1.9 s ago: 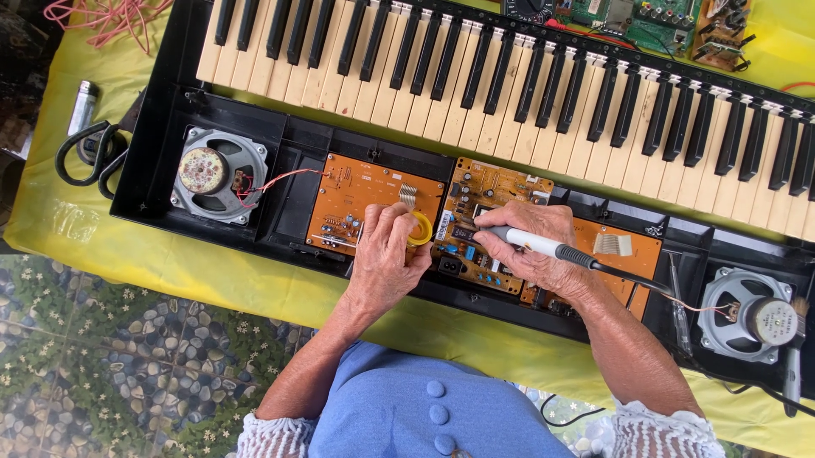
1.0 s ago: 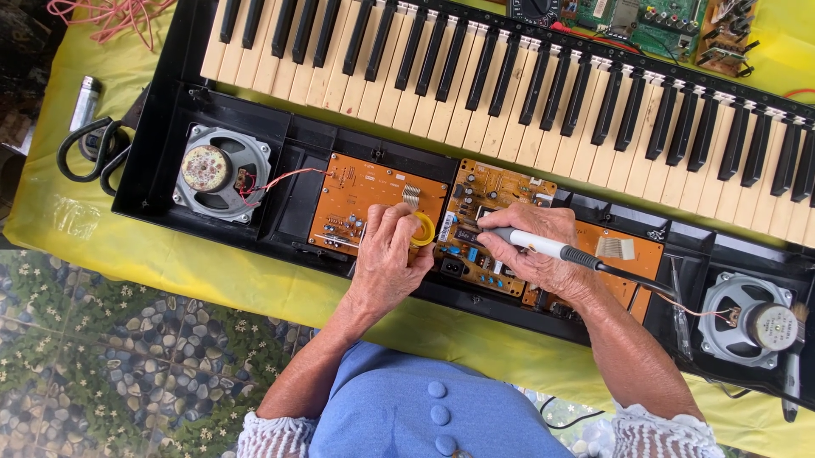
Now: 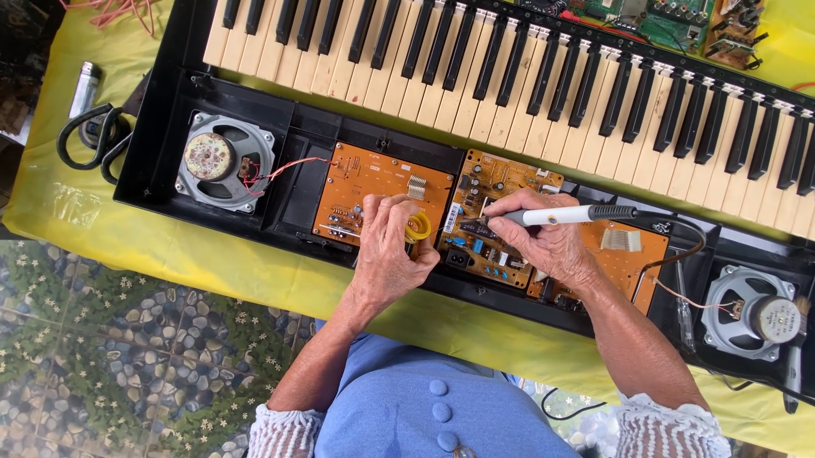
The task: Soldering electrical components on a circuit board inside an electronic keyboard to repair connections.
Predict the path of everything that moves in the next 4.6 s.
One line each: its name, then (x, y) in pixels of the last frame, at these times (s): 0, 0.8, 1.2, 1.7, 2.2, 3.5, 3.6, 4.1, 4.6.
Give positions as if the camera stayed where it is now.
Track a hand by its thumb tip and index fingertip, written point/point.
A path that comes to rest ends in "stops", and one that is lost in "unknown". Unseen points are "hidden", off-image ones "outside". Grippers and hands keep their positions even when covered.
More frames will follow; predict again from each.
white and grey soldering iron: (545, 216) (536, 217) (531, 213) (510, 177) (499, 174) (498, 172) (496, 175) (489, 181) (483, 192)
solder dispenser with yellow cap: (418, 228) (421, 229) (422, 230) (422, 228) (422, 228) (433, 228) (433, 228) (439, 227) (437, 221)
left hand: (419, 241)/(418, 215) (422, 243)/(423, 217) (423, 242)/(424, 216) (424, 242)/(424, 216) (425, 242)/(425, 215) (426, 242)/(430, 218) (426, 242)/(431, 217) stops
right hand: (489, 216)/(486, 211) (481, 218)/(478, 216) (477, 215)/(477, 211) (466, 197)/(469, 196) (457, 193)/(458, 194) (456, 193)/(459, 193) (455, 194)/(459, 195) (450, 200)/(455, 198) (450, 213)/(458, 214)

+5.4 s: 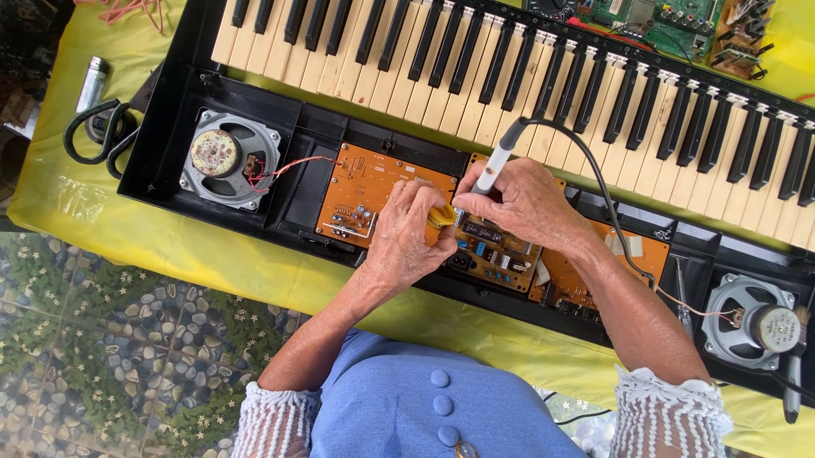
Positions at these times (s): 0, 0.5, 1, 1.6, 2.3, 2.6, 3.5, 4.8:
white and grey soldering iron: (492, 169) (484, 189) (486, 192) (485, 198) stops
solder dispenser with yellow cap: (441, 216) (426, 216) (421, 226) (417, 227) stops
left hand: (443, 231)/(439, 210) (436, 230)/(424, 207) (429, 236)/(421, 226) (424, 236)/(415, 229) (424, 236)/(420, 231) (425, 237)/(415, 232) (428, 238)/(414, 232) (422, 237)/(414, 223)
right hand: (455, 200)/(460, 199) (452, 211)/(457, 207) (455, 213)/(459, 211) (458, 216)/(461, 211) (454, 226)/(463, 217) (455, 222)/(464, 211) (456, 218)/(464, 208) (456, 223)/(463, 217)

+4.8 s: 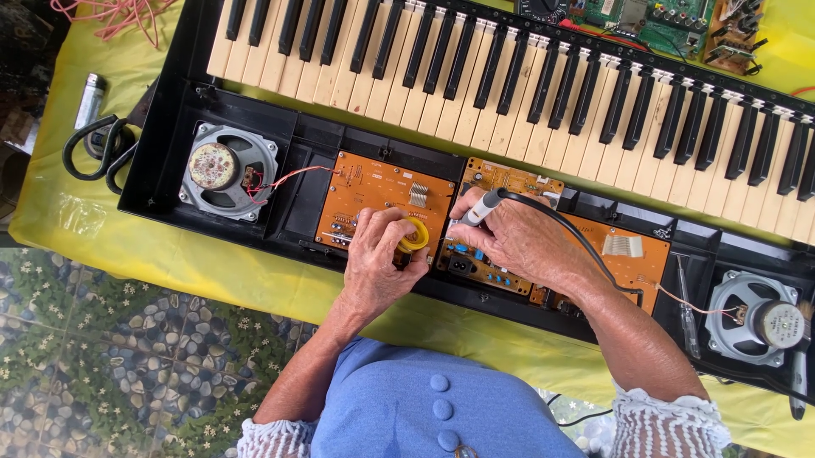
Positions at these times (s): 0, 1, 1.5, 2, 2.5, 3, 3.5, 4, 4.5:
white and grey soldering iron: (480, 210) (472, 219) (472, 224) (476, 217) (477, 216) (472, 224) (475, 220) stops

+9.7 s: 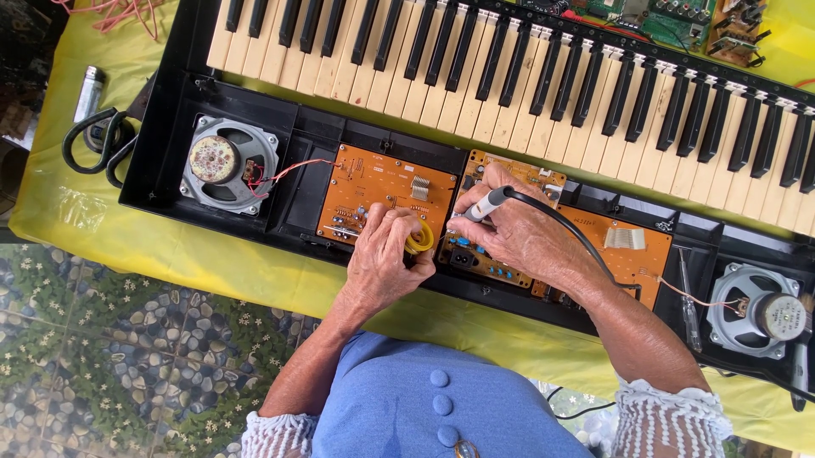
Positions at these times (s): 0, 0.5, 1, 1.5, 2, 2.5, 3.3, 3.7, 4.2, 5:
white and grey soldering iron: (484, 206) (511, 208) (500, 205) (497, 203) (497, 202) (497, 201) (499, 195) (503, 192) stops

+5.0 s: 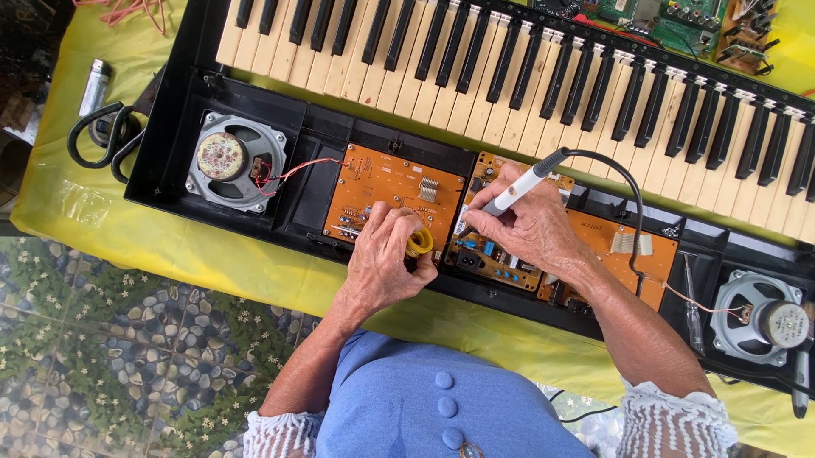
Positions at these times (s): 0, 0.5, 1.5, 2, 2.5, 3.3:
white and grey soldering iron: (516, 191) (517, 189) (519, 187) (501, 218) (517, 193) (523, 206)
right hand: (469, 210)/(475, 210) (469, 209)/(476, 209) (469, 209)/(476, 208) (455, 224)/(458, 233) (463, 221)/(466, 210) (475, 232)/(475, 222)

